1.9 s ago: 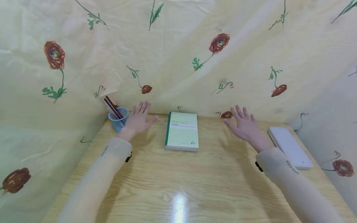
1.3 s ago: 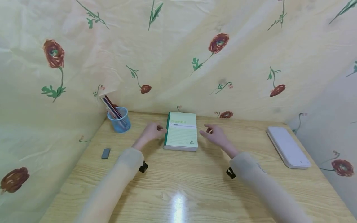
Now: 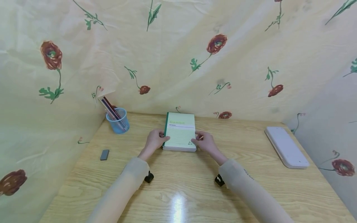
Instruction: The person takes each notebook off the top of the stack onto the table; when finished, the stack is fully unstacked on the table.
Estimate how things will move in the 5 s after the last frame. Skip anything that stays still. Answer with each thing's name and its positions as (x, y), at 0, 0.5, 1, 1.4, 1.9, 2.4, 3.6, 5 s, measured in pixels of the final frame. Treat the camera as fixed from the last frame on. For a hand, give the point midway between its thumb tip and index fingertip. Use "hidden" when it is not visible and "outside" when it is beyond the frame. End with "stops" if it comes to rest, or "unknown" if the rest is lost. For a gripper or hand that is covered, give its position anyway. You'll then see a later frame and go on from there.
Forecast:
light green notebook with dark green spine: (180, 130) (175, 130) (157, 130) (147, 131) stops
left hand: (174, 136) (166, 136) (150, 135) (140, 137) (138, 139) (138, 140) (139, 142) (169, 136)

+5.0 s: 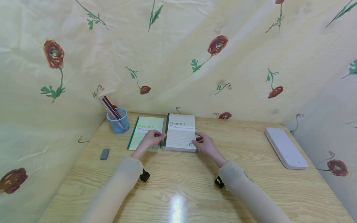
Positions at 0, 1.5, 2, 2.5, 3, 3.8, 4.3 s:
gray notebook with dark spine: (180, 131) (181, 131) (184, 132) (200, 130) (214, 134) (213, 137) (212, 137)
right hand: (200, 137) (198, 142) (202, 142) (218, 138) (231, 143) (231, 147) (231, 147)

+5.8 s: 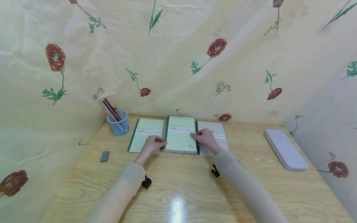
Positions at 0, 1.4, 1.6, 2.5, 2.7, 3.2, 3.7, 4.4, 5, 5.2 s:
light green notebook with dark green spine: (181, 134) (191, 135) (200, 135) (241, 139) (249, 140) (247, 142) stops
right hand: (199, 137) (209, 137) (217, 136) unknown

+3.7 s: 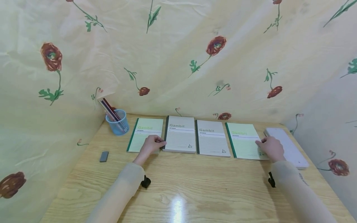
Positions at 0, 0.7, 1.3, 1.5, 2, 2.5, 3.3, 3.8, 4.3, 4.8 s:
gray notebook with dark spine: (180, 133) (180, 133) (180, 133) (180, 133) (180, 133) (180, 133) (181, 134) (184, 135) (196, 136) (217, 145)
right hand: (266, 143) (266, 144) (244, 135) (233, 134) (208, 134) (199, 136) (199, 138) (202, 138) (214, 138) (236, 147)

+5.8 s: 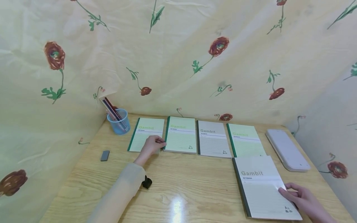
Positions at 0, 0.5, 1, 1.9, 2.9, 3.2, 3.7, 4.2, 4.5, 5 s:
gray notebook with dark spine: (247, 174) (267, 193) stops

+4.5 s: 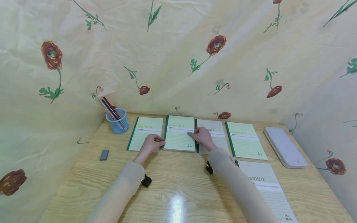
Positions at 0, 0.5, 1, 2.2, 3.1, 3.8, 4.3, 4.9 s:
light green notebook with dark green spine: (180, 133) (180, 133) (183, 133) (209, 152) (219, 183) (219, 186) stops
right hand: (197, 135) (198, 135) (200, 135) (228, 153) (238, 183) (239, 187) (240, 188) (237, 184)

